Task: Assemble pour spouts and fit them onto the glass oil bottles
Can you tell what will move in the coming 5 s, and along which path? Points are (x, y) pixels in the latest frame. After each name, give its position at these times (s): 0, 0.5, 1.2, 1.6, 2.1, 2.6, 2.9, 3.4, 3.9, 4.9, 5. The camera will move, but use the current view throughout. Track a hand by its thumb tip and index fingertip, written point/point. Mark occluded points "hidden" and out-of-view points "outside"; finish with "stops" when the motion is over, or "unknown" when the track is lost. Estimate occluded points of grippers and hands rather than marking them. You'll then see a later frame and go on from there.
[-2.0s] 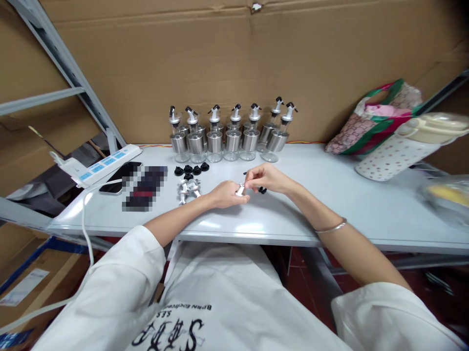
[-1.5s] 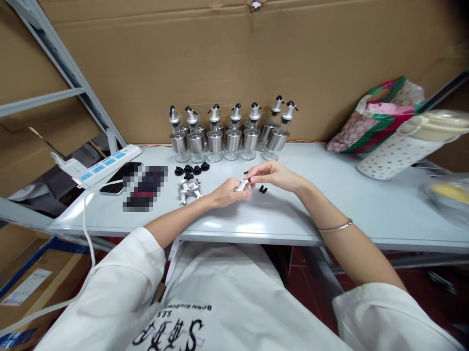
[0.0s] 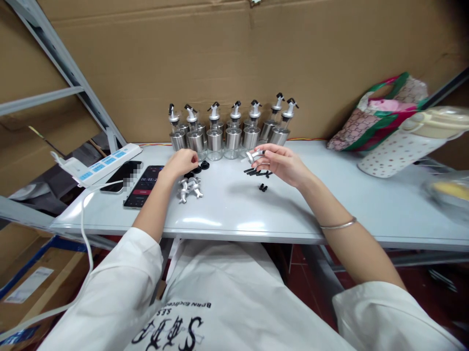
silver pour spout body: (253, 156) (253, 157) (258, 160) (255, 166) (257, 165) (255, 168) (253, 169) (250, 164) (249, 168) (246, 177) (247, 176)
black rubber stopper: hidden hidden (232, 171) (245, 177) (245, 174) (245, 178) (243, 176) (240, 174) (239, 172) (239, 176) (240, 175)
left hand: (195, 164)/(197, 165) (196, 166)/(197, 167) (226, 169)/(224, 172) (239, 179)/(236, 180) (241, 180)/(237, 176) (242, 185)/(241, 183) (240, 183)/(238, 184) (237, 175)/(235, 184) stops
right hand: (264, 153)/(257, 151) (263, 154)/(257, 152) (262, 149)/(259, 156) (257, 155)/(255, 161) (259, 153)/(257, 159) (259, 156)/(255, 162) (259, 158)/(254, 162) (260, 159)/(254, 158) (258, 164)/(252, 162) (258, 186)/(253, 181) (258, 184)/(253, 180)

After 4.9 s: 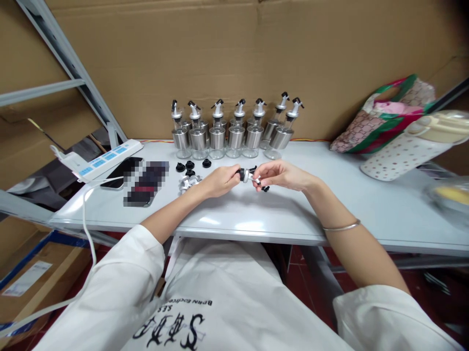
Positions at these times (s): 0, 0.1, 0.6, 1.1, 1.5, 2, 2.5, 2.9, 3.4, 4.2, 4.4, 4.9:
left hand: (239, 174)/(235, 181) (239, 175)/(236, 181) (246, 179)/(238, 181) (248, 181)/(240, 183) (247, 184)/(242, 184) (246, 179)/(238, 179) (243, 175)/(235, 179) (244, 172)/(236, 173) (244, 178)/(239, 168) (246, 184)/(238, 173) (247, 184)/(238, 174) (243, 178)/(236, 167)
right hand: (261, 185)/(256, 180) (261, 184)/(256, 180) (258, 172)/(256, 170) (255, 179)/(258, 177) (253, 181)/(256, 179) (249, 174)/(247, 171) (247, 173)/(241, 170) (247, 174)/(241, 168) (248, 182)/(241, 175) (253, 185)/(247, 180) (253, 185)/(248, 180) (248, 181)/(244, 173)

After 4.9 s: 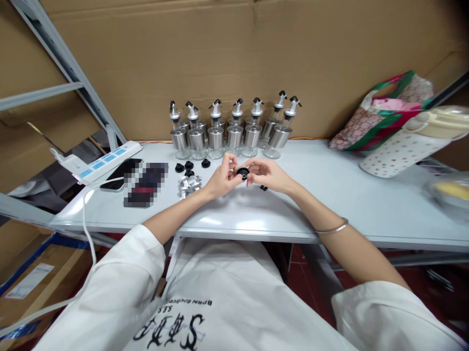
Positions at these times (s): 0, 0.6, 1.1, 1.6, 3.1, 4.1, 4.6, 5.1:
silver pour spout body: (244, 177) (245, 179) (244, 184) hidden (246, 167) (239, 176) (241, 181) (241, 181)
black rubber stopper: (243, 173) (243, 174) (244, 180) (244, 170) (244, 173) (242, 176) (236, 182) (237, 184)
black spout lever: hidden hidden hidden hidden hidden (271, 173) (273, 172) (256, 168)
left hand: (242, 177)/(234, 166) (243, 178)/(238, 167) (242, 185)/(235, 180) (241, 177)/(236, 171) (245, 179)/(244, 170) (239, 181)/(245, 178) (239, 185)/(243, 181) (239, 189)/(249, 159)
right hand: (247, 181)/(242, 173) (247, 181)/(243, 176) (250, 185)/(250, 182) (246, 177)/(244, 168) (245, 178)/(254, 170) (274, 165)/(270, 168) (282, 175)/(277, 176) (259, 171)/(267, 170)

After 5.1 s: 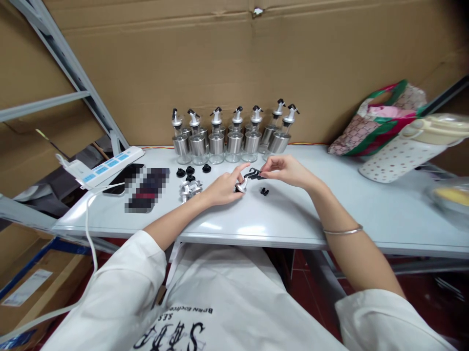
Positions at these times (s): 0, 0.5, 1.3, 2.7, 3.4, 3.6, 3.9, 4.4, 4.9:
black spout lever: (256, 174) (250, 175) (248, 174) (247, 179) (248, 178) (248, 180) (247, 180) (247, 178) (245, 173)
left hand: (239, 194)/(249, 165) (245, 195)/(249, 162) (246, 193)/(248, 165) (240, 194)/(249, 177) (243, 193)/(250, 171) (242, 196)/(248, 176) (243, 196)/(249, 176) (245, 194)/(246, 178) (246, 191)/(244, 171)
right hand: (259, 176)/(267, 175) (252, 182)/(258, 181) (252, 184)/(256, 184) (249, 184)/(251, 177) (249, 181)/(237, 180) (248, 183)/(238, 183) (247, 185)/(239, 186) (248, 182)/(240, 183) (249, 177)/(242, 184)

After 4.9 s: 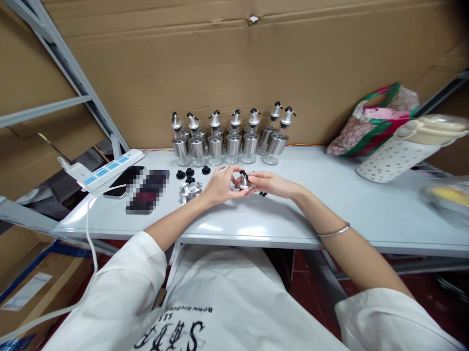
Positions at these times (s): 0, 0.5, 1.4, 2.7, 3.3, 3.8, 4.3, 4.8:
silver pour spout body: (245, 183) (247, 185) (248, 188) (247, 176) (249, 179) (242, 184) (240, 182) (238, 173)
black spout lever: (244, 175) (242, 175) (243, 181) (246, 170) (243, 176) (236, 183) (235, 182) (232, 173)
glass oil bottle with steel sleeve: hidden hidden hidden hidden hidden hidden (263, 136) (258, 93)
left hand: (245, 192)/(243, 173) (249, 193)/(240, 175) (252, 193)/(237, 188) (244, 183)/(239, 191) (245, 186)/(243, 175) (242, 179)/(237, 186) (242, 180)/(237, 185) (240, 172)/(234, 174)
right hand: (248, 179)/(241, 185) (245, 180)/(242, 186) (245, 180)/(244, 191) (245, 178)/(244, 184) (241, 186)/(243, 188) (265, 120)/(261, 115) (258, 121)/(252, 122) (270, 71)/(267, 69)

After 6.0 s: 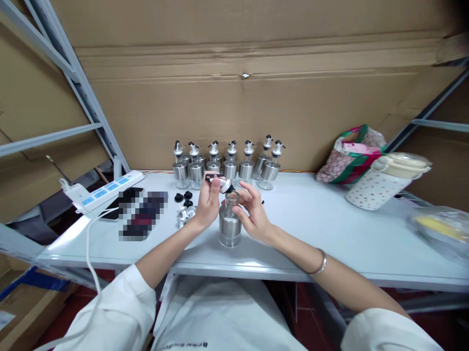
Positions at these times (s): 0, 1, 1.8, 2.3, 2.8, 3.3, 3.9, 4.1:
silver pour spout body: (225, 184) (231, 185) (236, 187) (236, 194) (248, 171) (255, 149) stops
black spout lever: (213, 177) (230, 176) (241, 177) (235, 182) (252, 164) (257, 142) (252, 142) (252, 142)
glass oil bottle with steel sleeve: (230, 223) (229, 224) (231, 222) (231, 225) (239, 199) (246, 173) stops
left hand: (215, 178)/(221, 180) (229, 207)/(228, 188) (238, 216)/(233, 184) (238, 213)/(231, 192) (235, 198)/(226, 176) (240, 220)/(235, 208) stops
right hand: (234, 209)/(239, 183) (232, 210)/(235, 185) (233, 209)/(241, 193) (236, 207)/(240, 200) (246, 182)/(257, 182) (251, 157)/(255, 158) (264, 156)/(272, 147) (286, 155)/(271, 160)

